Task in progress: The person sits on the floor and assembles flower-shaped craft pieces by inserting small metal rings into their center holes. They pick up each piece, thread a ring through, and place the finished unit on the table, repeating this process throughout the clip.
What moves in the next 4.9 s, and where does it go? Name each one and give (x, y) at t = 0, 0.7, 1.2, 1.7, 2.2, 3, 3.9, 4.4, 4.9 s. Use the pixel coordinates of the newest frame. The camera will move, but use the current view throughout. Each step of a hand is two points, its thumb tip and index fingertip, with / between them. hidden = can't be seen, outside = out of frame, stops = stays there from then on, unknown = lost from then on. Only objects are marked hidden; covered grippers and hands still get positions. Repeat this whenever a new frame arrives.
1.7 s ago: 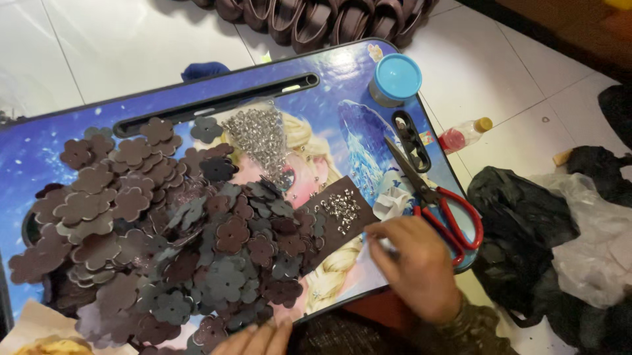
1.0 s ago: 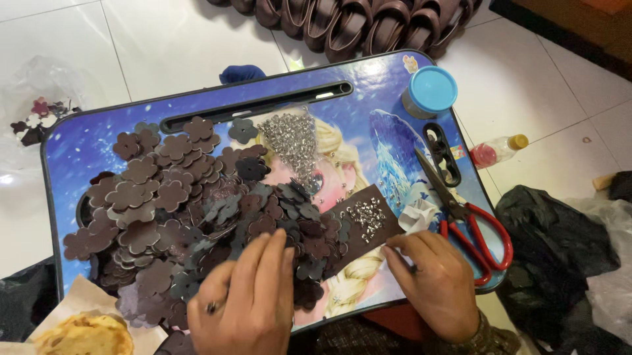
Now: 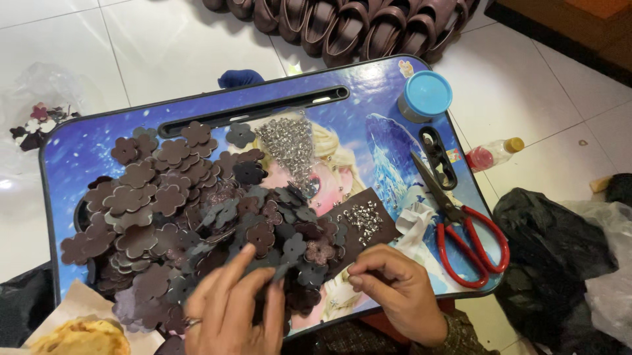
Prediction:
brown leather flower piece: (289, 258) (329, 291) (355, 294) (367, 298) (356, 306) (399, 182) (392, 151) stops
brown leather flower piece: hidden hidden hidden hidden hidden hidden hidden (302, 217) (361, 289)
left hand: (275, 285)/(266, 272) (324, 297)/(314, 269) (344, 305)/(337, 262) (356, 313)/(359, 273) (351, 315)/(345, 266) (347, 297)/(346, 284) (297, 268)/(294, 248) (298, 236)/(291, 229) (347, 293)/(340, 260)
right hand: (356, 279)/(354, 272) (368, 304)/(368, 297) (368, 307)/(367, 297) (371, 303)/(379, 290) (375, 315)/(371, 288) (413, 192)/(417, 174) (403, 227)/(406, 216) (363, 302)/(358, 291) (378, 301)/(375, 293)

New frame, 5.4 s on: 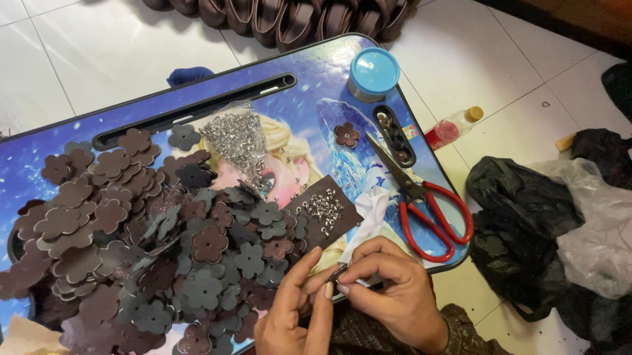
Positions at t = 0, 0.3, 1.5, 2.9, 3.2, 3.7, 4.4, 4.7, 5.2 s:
brown leather flower piece: (337, 274) (345, 281) (342, 280) (366, 156) stops
brown leather flower piece: hidden hidden hidden (293, 255) (320, 279) (331, 278) (340, 280) stops
left hand: (325, 288)/(311, 246) (335, 294)/(329, 257) (330, 296)/(304, 250) (285, 275)/(282, 261) (315, 288)/(294, 255) (324, 291)/(313, 256) (327, 301)/(319, 257) (329, 298)/(307, 247) (329, 297)/(310, 250)
right hand: (347, 289)/(346, 280) (349, 285)/(359, 268) (358, 278)/(356, 257) (354, 288)/(347, 277) (357, 299)/(355, 287) (348, 291)/(344, 280) (349, 295)/(353, 273) (349, 296)/(348, 284) (350, 295)/(348, 285)

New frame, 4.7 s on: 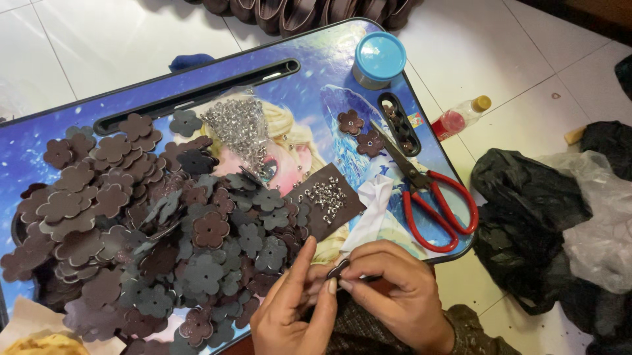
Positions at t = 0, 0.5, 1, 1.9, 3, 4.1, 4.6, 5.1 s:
red-handled scissors: (425, 184) (425, 184) (425, 184) (425, 184) (425, 184) (446, 210) (460, 274) (455, 287)
brown leather flower piece: (338, 269) (339, 266) (341, 274) (360, 300) (356, 321) (357, 126) stops
left hand: (330, 286)/(309, 236) (330, 286)/(312, 238) (328, 284)/(310, 232) (343, 302)/(340, 276) (350, 303)/(333, 283) (293, 276)/(287, 255) (304, 266)/(297, 250) (303, 268)/(294, 259)
right hand: (350, 285)/(350, 273) (351, 284)/(350, 274) (355, 283)/(352, 257) (374, 308)/(369, 281) (366, 319)/(362, 282) (449, 241)/(468, 218) (449, 271)/(471, 263) (492, 214)/(497, 207)

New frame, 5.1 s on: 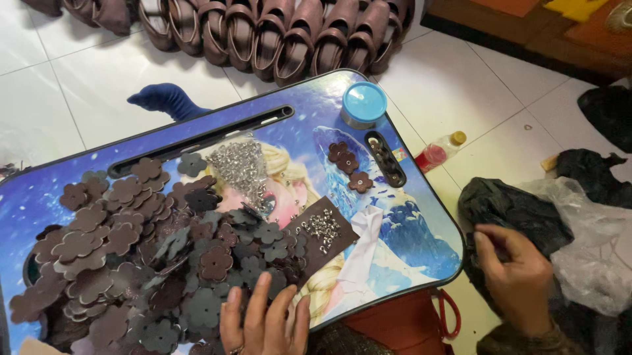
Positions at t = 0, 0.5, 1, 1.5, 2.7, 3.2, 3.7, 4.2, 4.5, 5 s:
brown leather flower piece: hidden hidden (218, 256) (288, 281) (353, 298) (354, 303) (357, 318) (364, 322) (392, 230) hidden
left hand: (302, 299)/(293, 290) (309, 318)/(309, 313) (221, 272)/(197, 272) (277, 281)/(263, 277) (352, 315)/(331, 279) (351, 317)/(328, 278) (355, 329)/(336, 282) (359, 333)/(359, 287) (303, 313)/(288, 285) (240, 293)/(229, 277)
right hand: (477, 238)/(481, 232) (335, 197)/(333, 187) (360, 245)/(357, 237) (371, 293)/(370, 284) (367, 312)/(366, 302) (369, 312)/(365, 287) (371, 325)/(363, 294) (376, 328)/(360, 289) (401, 244)/(403, 214) (345, 213)/(340, 202)

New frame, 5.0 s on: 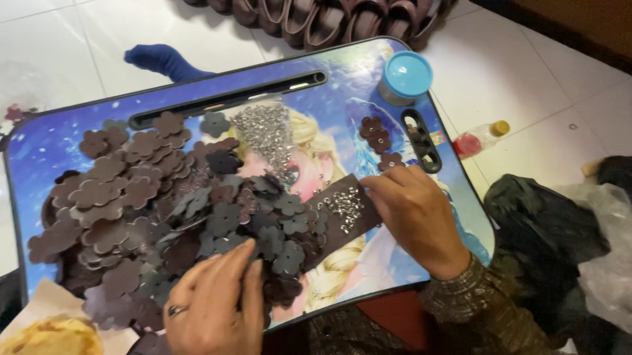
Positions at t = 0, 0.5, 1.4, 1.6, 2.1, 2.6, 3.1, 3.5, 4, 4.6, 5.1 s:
brown leather flower piece: hidden hidden (357, 280) (353, 284) (357, 279) (361, 286) (364, 287) (361, 298) (361, 313) (357, 289) (396, 257)
left hand: (255, 262)/(246, 245) (265, 255)/(259, 244) (347, 298)/(346, 275) (342, 294)/(341, 276) (349, 295)/(348, 278) (354, 298)/(354, 283) (354, 298)/(355, 279) (355, 309)/(352, 281) (352, 325)/(347, 273) (347, 295)/(299, 236) (311, 293)/(270, 247)
right hand: (370, 194)/(366, 182) (384, 235)/(381, 223) (372, 300)/(370, 290) (374, 295)/(372, 287) (371, 294)/(371, 285) (372, 296)/(371, 269) (376, 297)/(372, 277) (373, 308)/(370, 285) (371, 321)/(358, 289) (389, 296)/(381, 233) (409, 264)/(414, 213)

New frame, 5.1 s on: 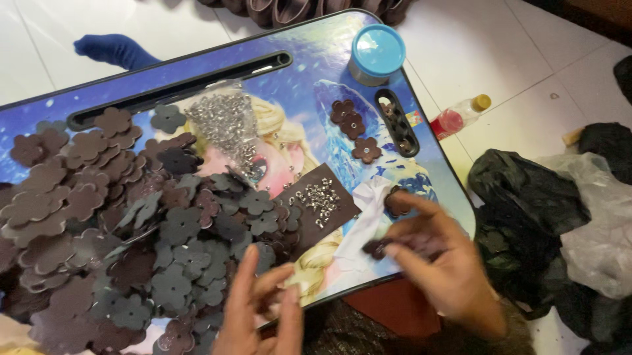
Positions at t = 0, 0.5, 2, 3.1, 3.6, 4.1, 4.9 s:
brown leather flower piece: (377, 248) hidden (405, 216) (405, 216) (405, 216) (405, 216) hidden
brown leather flower piece: hidden hidden (324, 283) (332, 277) (333, 283) (329, 293) (364, 192)
left hand: (291, 291)/(244, 247) (252, 284)/(242, 266) (317, 294)/(283, 252) (325, 297)/(287, 249) (322, 292)/(276, 242) (327, 306)/(288, 246) (280, 283)/(260, 257)
right hand: (391, 254)/(394, 200) (341, 234)/(339, 220) (359, 294)/(356, 277) (344, 292)/(342, 283) (349, 292)/(345, 257) (349, 299)/(340, 272) (380, 203)/(380, 171)

